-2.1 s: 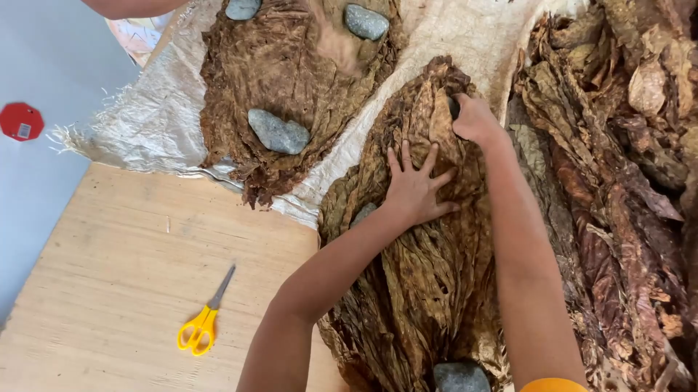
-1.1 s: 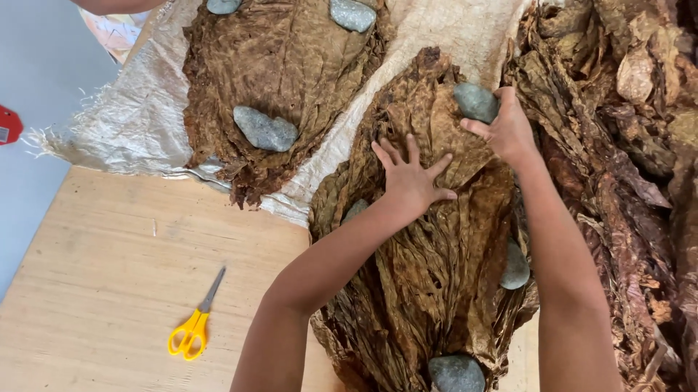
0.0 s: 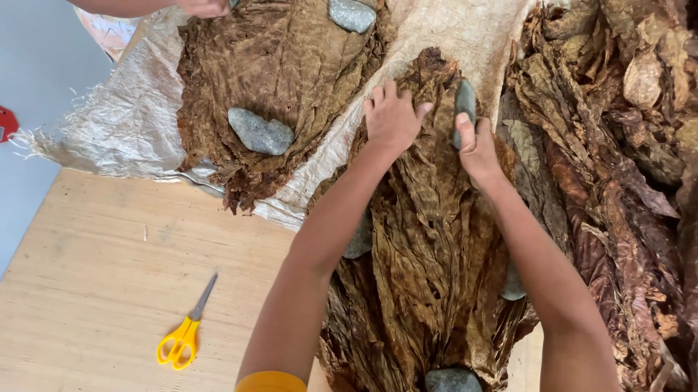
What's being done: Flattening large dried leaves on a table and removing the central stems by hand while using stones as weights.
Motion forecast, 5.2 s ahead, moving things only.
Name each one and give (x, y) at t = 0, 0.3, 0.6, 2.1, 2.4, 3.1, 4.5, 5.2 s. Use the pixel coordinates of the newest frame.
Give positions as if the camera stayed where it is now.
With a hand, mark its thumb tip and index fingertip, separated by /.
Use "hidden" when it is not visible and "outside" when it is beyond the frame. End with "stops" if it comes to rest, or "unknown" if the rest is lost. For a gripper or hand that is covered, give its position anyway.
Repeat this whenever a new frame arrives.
elongated blue-gray stone: (465, 109) (474, 97) (438, 132) (434, 104) stops
angular gray stone: (359, 240) (359, 240) (359, 240) (359, 240) (336, 283) (442, 356) (377, 260) (372, 243)
broad golden-brown dried leaf: (434, 218) (438, 217) (441, 220) (433, 191) (429, 215) (419, 256) (425, 226) (431, 235)
left hand: (427, 106)/(408, 100) (431, 99)/(425, 99) (431, 105)/(423, 106) (408, 119)/(412, 93) (372, 151)/(370, 126) (357, 237)/(357, 220) (340, 264)/(328, 262) (381, 154)/(367, 139)
right hand: (460, 119)/(463, 127) (461, 110)/(470, 104) (428, 153)/(441, 124) (393, 218)/(396, 217) (350, 248)/(348, 203) (421, 277)/(462, 195) (363, 263)/(375, 213) (378, 192)/(388, 160)

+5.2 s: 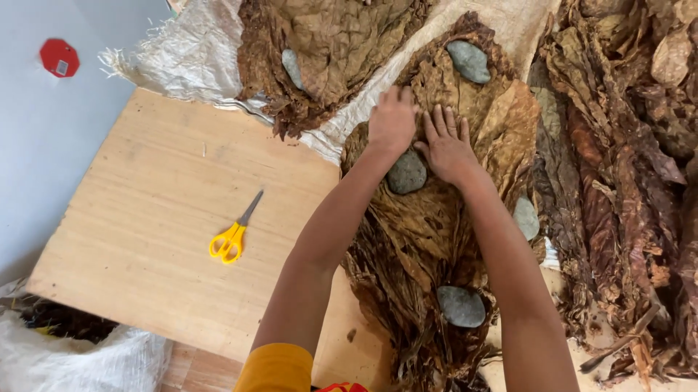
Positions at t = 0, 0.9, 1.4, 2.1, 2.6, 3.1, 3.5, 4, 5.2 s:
elongated blue-gray stone: (468, 61) (468, 61) (468, 61) (467, 60) (460, 78) (462, 56) (473, 57) stops
broad golden-brown dried leaf: (458, 185) (451, 180) (454, 176) (457, 179) (464, 182) (460, 178) (466, 170) stops
left hand: (419, 108)/(407, 93) (406, 120)/(416, 113) (413, 140)/(404, 119) (452, 121)/(442, 97) (453, 123)/(449, 96) (450, 123)/(448, 95) (437, 111)/(447, 94) outside outside
right hand: (414, 142)/(425, 115) (406, 125)/(417, 79) (414, 103)/(430, 75) (456, 72)/(485, 51) (459, 93)/(471, 64) (461, 72)/(477, 46) (494, 75)/(505, 43) (542, 251)/(548, 242) (536, 304)/(535, 294)

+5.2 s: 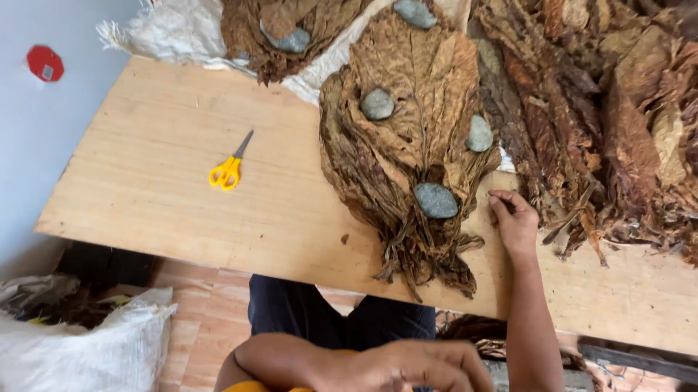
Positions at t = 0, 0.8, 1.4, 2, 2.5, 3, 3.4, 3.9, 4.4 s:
rounded pale green stone: (479, 133) (479, 133) (479, 133) (479, 133) (479, 133) (473, 132) (496, 195) (499, 201) (501, 206)
left hand: outside outside (417, 203)/(428, 174) (431, 143)/(419, 120) (450, 130)/(439, 112) (443, 138)/(441, 112) (443, 140)/(441, 114) (442, 141)/(444, 115) (453, 128)/(445, 107)
right hand: (492, 201)/(490, 194) (490, 203)/(489, 198) (489, 205)/(489, 198) (479, 206)/(479, 201) (483, 170)/(484, 159) (464, 149)/(478, 116) (486, 211)/(501, 183) (449, 108)/(475, 95) (478, 138)/(481, 116)

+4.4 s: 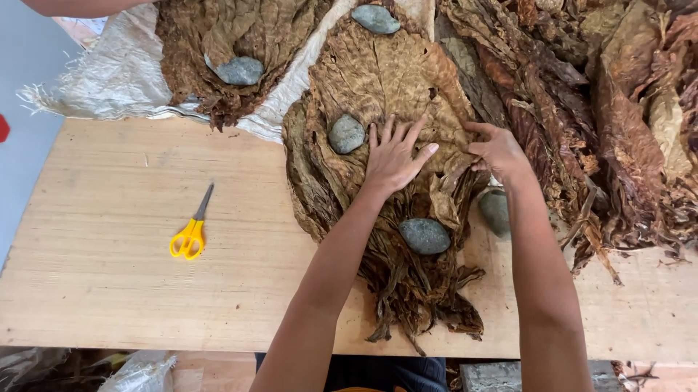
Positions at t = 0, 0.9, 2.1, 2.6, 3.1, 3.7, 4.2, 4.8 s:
rounded pale green stone: (495, 211) (495, 211) (495, 211) (495, 211) (495, 211) (495, 211) (491, 206) (465, 166)
broad golden-brown dried leaf: (393, 112) (399, 120) (389, 119) (391, 123) (397, 117) (397, 120) (395, 129) (395, 129)
left hand: (437, 144)/(425, 119) (420, 171)/(428, 166) (439, 189)/(429, 159) (455, 204)/(440, 163) (451, 202)/(438, 160) (453, 186)/(440, 161) (445, 185)/(449, 166) (481, 231)/(471, 209)
right hand: (465, 147)/(466, 122) (482, 189)/(488, 179) (425, 117)/(451, 91) (419, 105)/(445, 87) (443, 144)/(459, 127) (472, 206)/(466, 185) (479, 222)/(501, 191) (441, 181)/(465, 144)

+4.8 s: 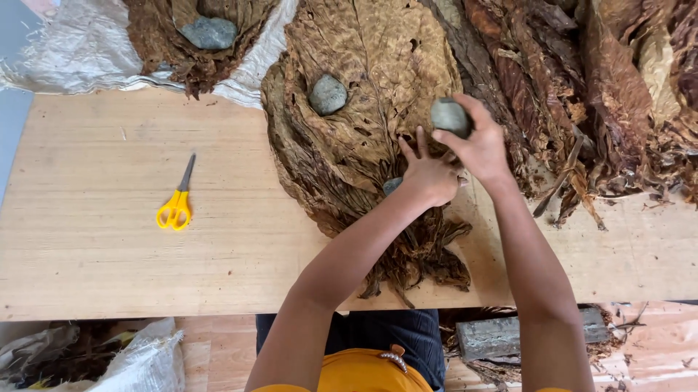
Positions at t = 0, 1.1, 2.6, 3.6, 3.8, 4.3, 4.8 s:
rounded pale green stone: (450, 118) (431, 120) stops
dark speckled oval stone: (394, 187) (416, 197) (425, 198) (418, 197) stops
broad golden-brown dried leaf: (380, 85) (381, 111) (376, 98) (379, 86) stops
left hand: (469, 184)/(460, 164) (422, 222)/(424, 186) (427, 213)/(430, 180) (382, 185)/(360, 144) (381, 186)/(360, 144) (381, 188)/(362, 144) (392, 226)/(379, 179)
right hand: (427, 135)/(450, 94) (436, 183)/(428, 164) (455, 210)/(440, 207) (423, 85)/(424, 70) (450, 107)/(445, 88) (461, 176)/(450, 158) (403, 231)/(407, 190)

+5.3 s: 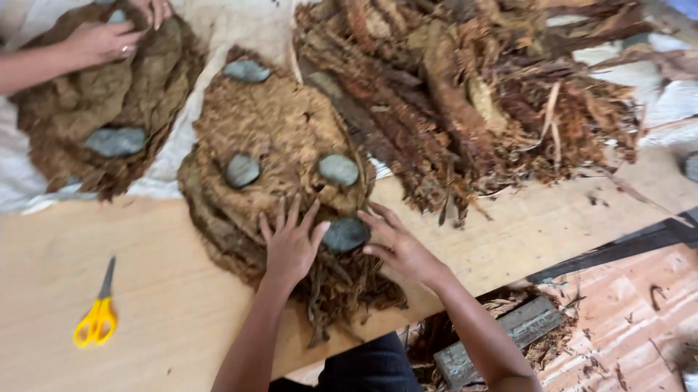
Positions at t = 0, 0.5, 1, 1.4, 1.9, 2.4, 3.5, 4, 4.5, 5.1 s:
tan dried leaf with reddish edge: (447, 82) (444, 79) (409, 97) (354, 126) (228, 207) (253, 193) (254, 197) (265, 189) (252, 200) (316, 213)
folded tan dried leaf: hidden hidden hidden hidden hidden (322, 203) (336, 183) (397, 164) (419, 155) (452, 143)
left hand: (328, 223)/(317, 204) (328, 223)/(320, 205) (329, 225)/(321, 208) (318, 221)/(312, 204) (309, 204)/(278, 201) (289, 210)/(292, 206) (291, 202)/(286, 210) (285, 208)/(277, 215) (291, 210)/(285, 216) (305, 228)/(290, 226)
right hand: (364, 250)/(356, 213) (451, 132)/(485, 112) (428, 169)/(424, 144) (399, 178)/(384, 171) (339, 245)/(336, 229) (336, 198)/(337, 188) (356, 187)/(357, 184) (427, 156)/(428, 155) unknown

